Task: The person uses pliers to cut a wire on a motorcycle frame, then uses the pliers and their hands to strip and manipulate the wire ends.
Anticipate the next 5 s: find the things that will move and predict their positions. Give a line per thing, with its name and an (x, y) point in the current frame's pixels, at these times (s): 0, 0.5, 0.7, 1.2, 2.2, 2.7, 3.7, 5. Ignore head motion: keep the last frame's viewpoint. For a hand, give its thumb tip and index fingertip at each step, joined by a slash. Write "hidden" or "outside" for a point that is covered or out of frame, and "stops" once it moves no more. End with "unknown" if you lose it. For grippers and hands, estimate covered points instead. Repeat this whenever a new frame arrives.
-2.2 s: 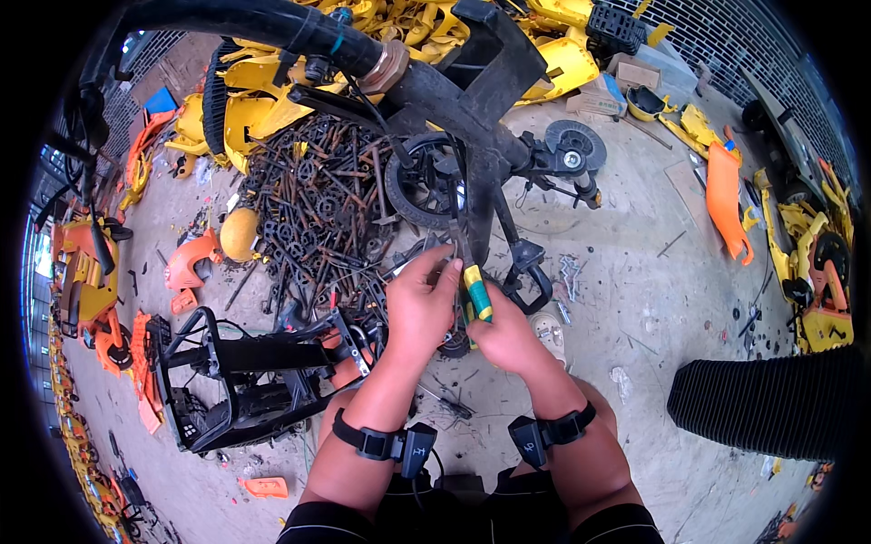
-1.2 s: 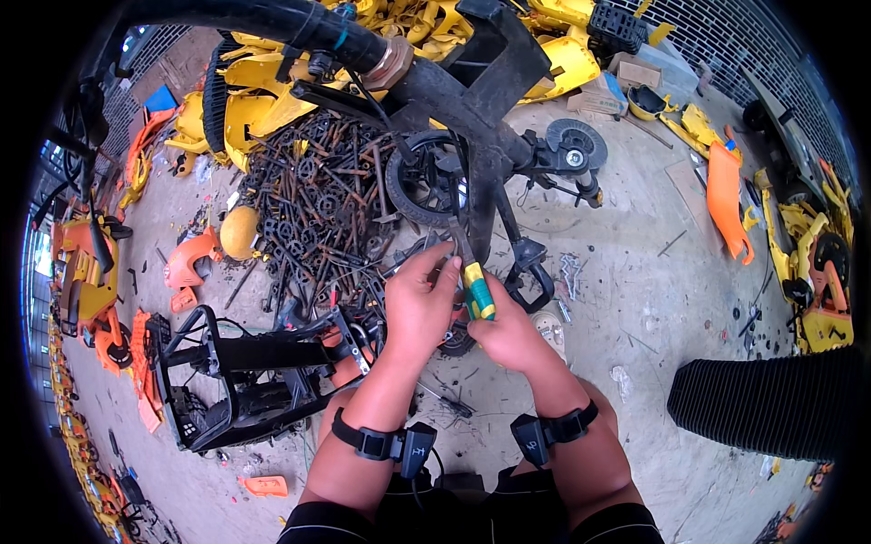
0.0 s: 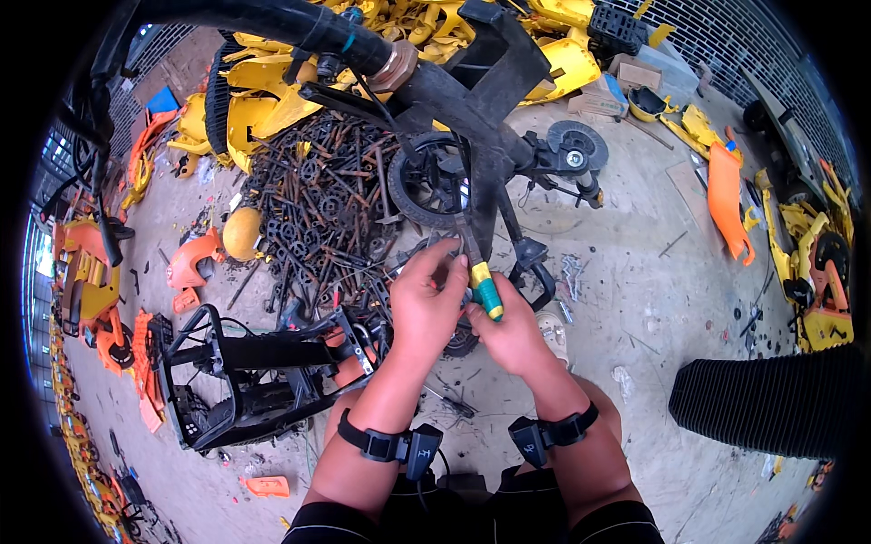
green and yellow pliers: (480, 277) (485, 276) (489, 277) (481, 277) (490, 293) (482, 312) (481, 325) (450, 359)
left hand: (462, 263)/(453, 246) (467, 263)/(460, 247) (461, 260)/(459, 250) (456, 261)/(454, 255) (459, 273)/(459, 266) (457, 284)/(454, 292) (432, 310)/(441, 318) (423, 348)/(422, 347)
right hand: (470, 308)/(478, 282) (476, 310)/(486, 279) (475, 310)/(481, 289) (472, 310)/(481, 286) (476, 329)/(487, 301) (476, 358)/(479, 325) (479, 367)/(467, 332) (453, 398)/(449, 356)

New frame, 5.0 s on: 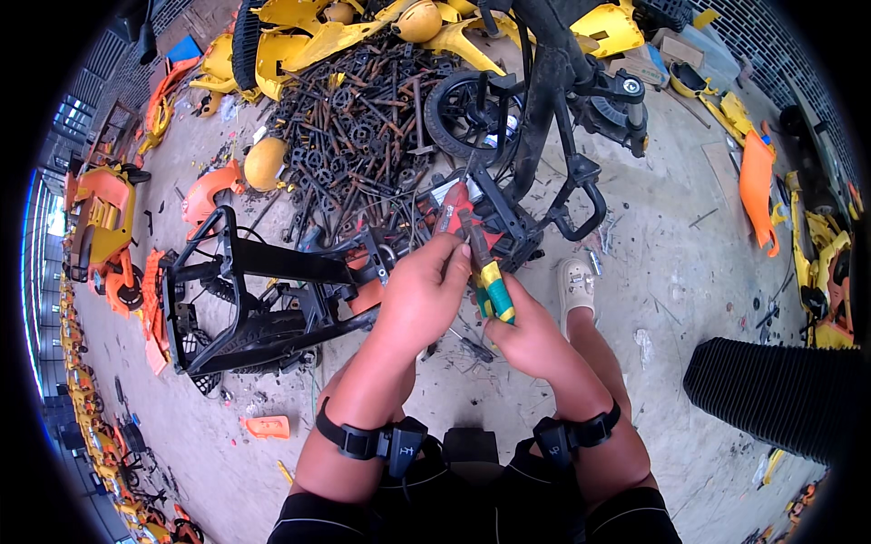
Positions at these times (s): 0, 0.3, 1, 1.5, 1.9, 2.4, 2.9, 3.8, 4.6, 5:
green and yellow pliers: (489, 276) (489, 276) (487, 286) (493, 279) (492, 273) (492, 270) (498, 268) (561, 243) (511, 270) (526, 265)
left hand: (466, 253)/(463, 255) (467, 254)/(464, 254) (456, 274)/(451, 264) (465, 261)/(459, 258) (466, 251)/(459, 255) (469, 253)/(463, 258) (470, 259)/(466, 262) (440, 248)/(443, 258) (474, 257)/(485, 269) (474, 260)/(483, 271)
right hand: (489, 321)/(487, 275) (488, 321)/(486, 276) (489, 333)/(483, 288) (496, 325)/(492, 280) (486, 322)/(485, 279) (489, 322)/(487, 278) (493, 318)/(493, 274) (549, 279)/(552, 244) (511, 301)/(501, 268) (522, 301)/(511, 263)

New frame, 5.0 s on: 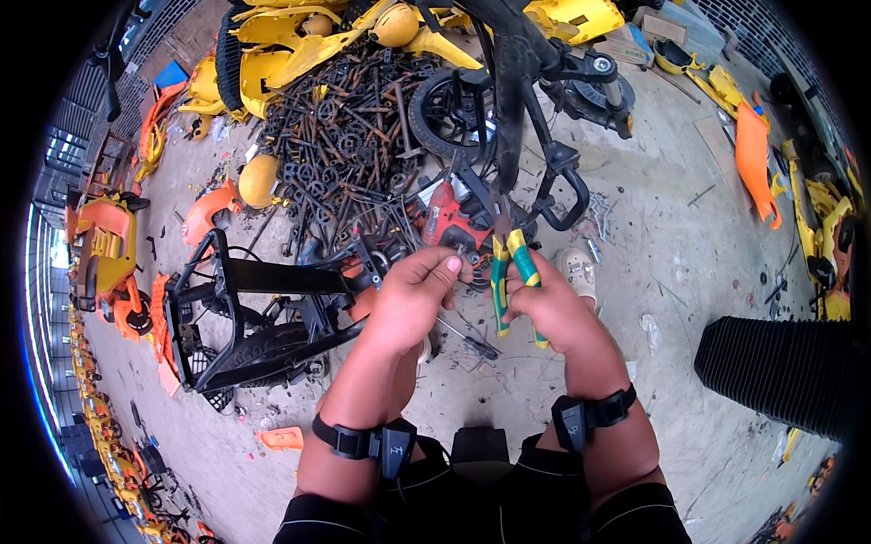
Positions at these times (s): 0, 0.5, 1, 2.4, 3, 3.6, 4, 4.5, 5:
green and yellow pliers: (512, 260) (493, 270) (485, 270) (489, 285) (486, 291) (482, 290) (480, 286) (478, 275) (533, 260)
left hand: (456, 260)/(467, 269) (454, 254)/(461, 261) (447, 250)/(456, 257) (448, 266)/(444, 264) (442, 268)/(438, 268) (440, 273)/(437, 273) (436, 269)/(433, 267) (438, 257)/(437, 258) (448, 258)/(455, 266)
right hand: (510, 296)/(498, 259) (507, 311)/(486, 265) (504, 312)/(487, 258) (508, 329)/(479, 284) (512, 333)/(481, 278) (506, 327)/(483, 272) (488, 322)/(484, 275) (485, 305)/(490, 268) (518, 280)/(516, 258)

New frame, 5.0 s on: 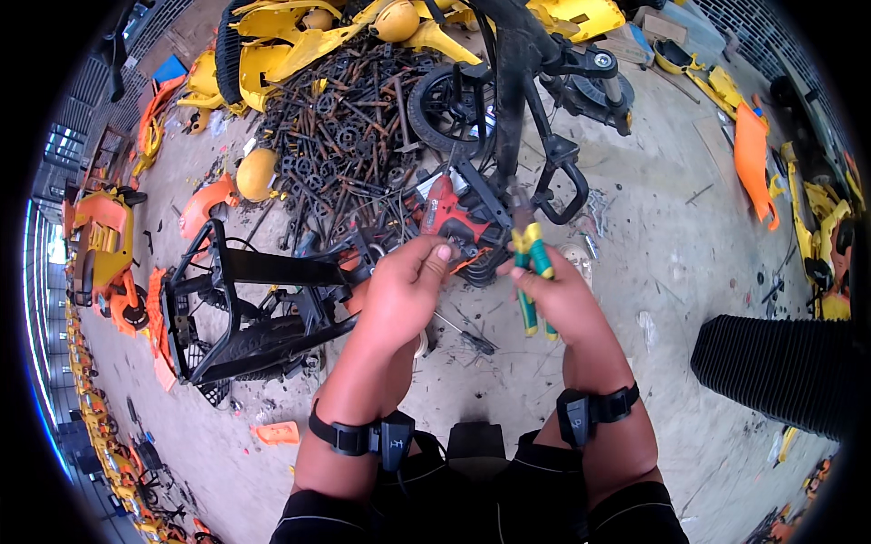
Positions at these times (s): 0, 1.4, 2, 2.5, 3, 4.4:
green and yellow pliers: (531, 253) (487, 277) (488, 278) (490, 277) (489, 272) (554, 243)
left hand: (447, 249)/(453, 257) (448, 245)/(440, 249) (451, 256)/(445, 254) (449, 253)/(445, 253) (449, 251)/(445, 253) (420, 240)/(421, 247)
right hand: (516, 273)/(514, 250) (488, 318)/(482, 278) (487, 320)/(479, 288) (485, 317)/(483, 292) (485, 314)/(481, 281) (539, 266)/(534, 237)

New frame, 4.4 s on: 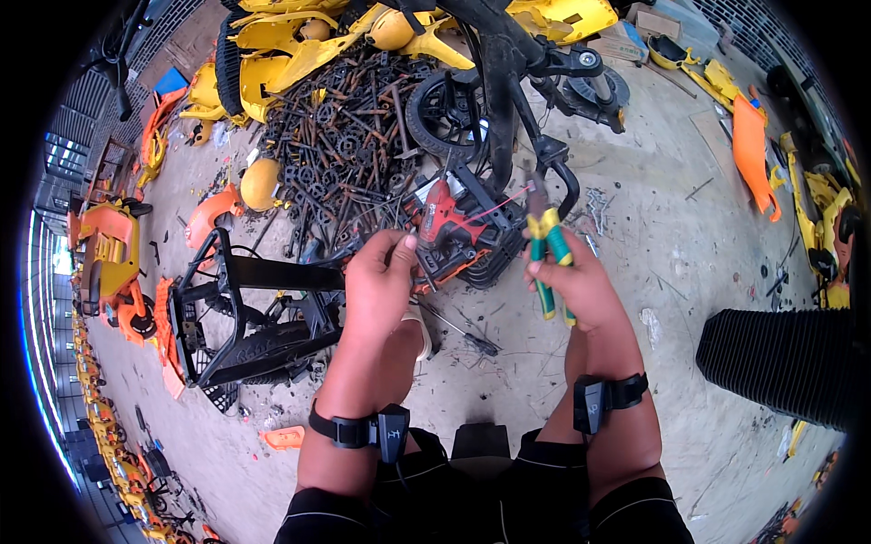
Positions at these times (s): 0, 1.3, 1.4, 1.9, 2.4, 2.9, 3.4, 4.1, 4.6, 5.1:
green and yellow pliers: (547, 242) (511, 263) (512, 263) (524, 259) (527, 259) (526, 262) (537, 234) (487, 240) (447, 229) (454, 242)
thin red wire: (487, 212) (475, 259) (475, 257) (488, 240) (492, 248) (465, 212) (449, 216) (446, 214) (456, 220) (480, 215)
left hand: (416, 243)/(418, 250) (469, 287)/(466, 278) (469, 286)/(465, 278) (470, 284)/(465, 274) (468, 282)/(463, 273) (445, 255)/(439, 253) (439, 249)/(433, 247) (438, 247)/(433, 247) (443, 256)/(439, 252) (459, 261)/(455, 255)
right hand: (532, 265)/(527, 237) (502, 296)/(498, 266) (503, 295)/(499, 266) (512, 281)/(504, 245) (522, 289)/(518, 251) (518, 284)/(511, 254) (524, 258)/(530, 223) (472, 253)/(492, 234) (467, 237)/(457, 232) (479, 228)/(461, 227)

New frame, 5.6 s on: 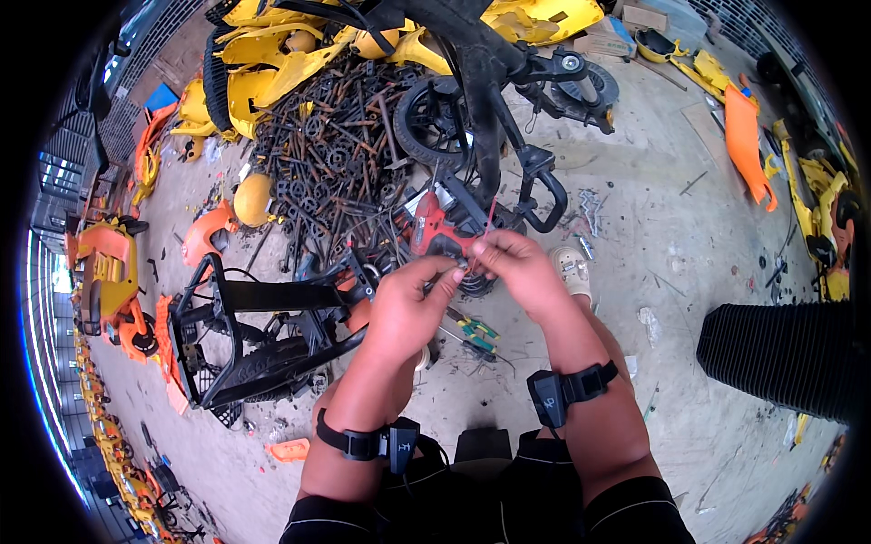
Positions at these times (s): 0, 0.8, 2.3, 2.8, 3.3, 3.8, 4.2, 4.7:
thin red wire: (486, 231) (473, 254) (472, 256) (471, 258) (485, 256) (495, 251) (485, 254) (479, 252)
left hand: (458, 277)/(455, 269) (466, 290)/(464, 279) (472, 299)/(471, 287) (475, 299)/(472, 286) (480, 306)/(475, 299) (452, 274)/(451, 274) (478, 285)/(482, 279) (482, 289)/(482, 286)
right hand: (477, 245)/(469, 251) (472, 257)/(463, 257) (470, 258)/(462, 262) (467, 258)/(460, 261) (490, 236)/(480, 239) (500, 231)/(490, 235) (487, 242)/(477, 244) (474, 252)/(465, 256)

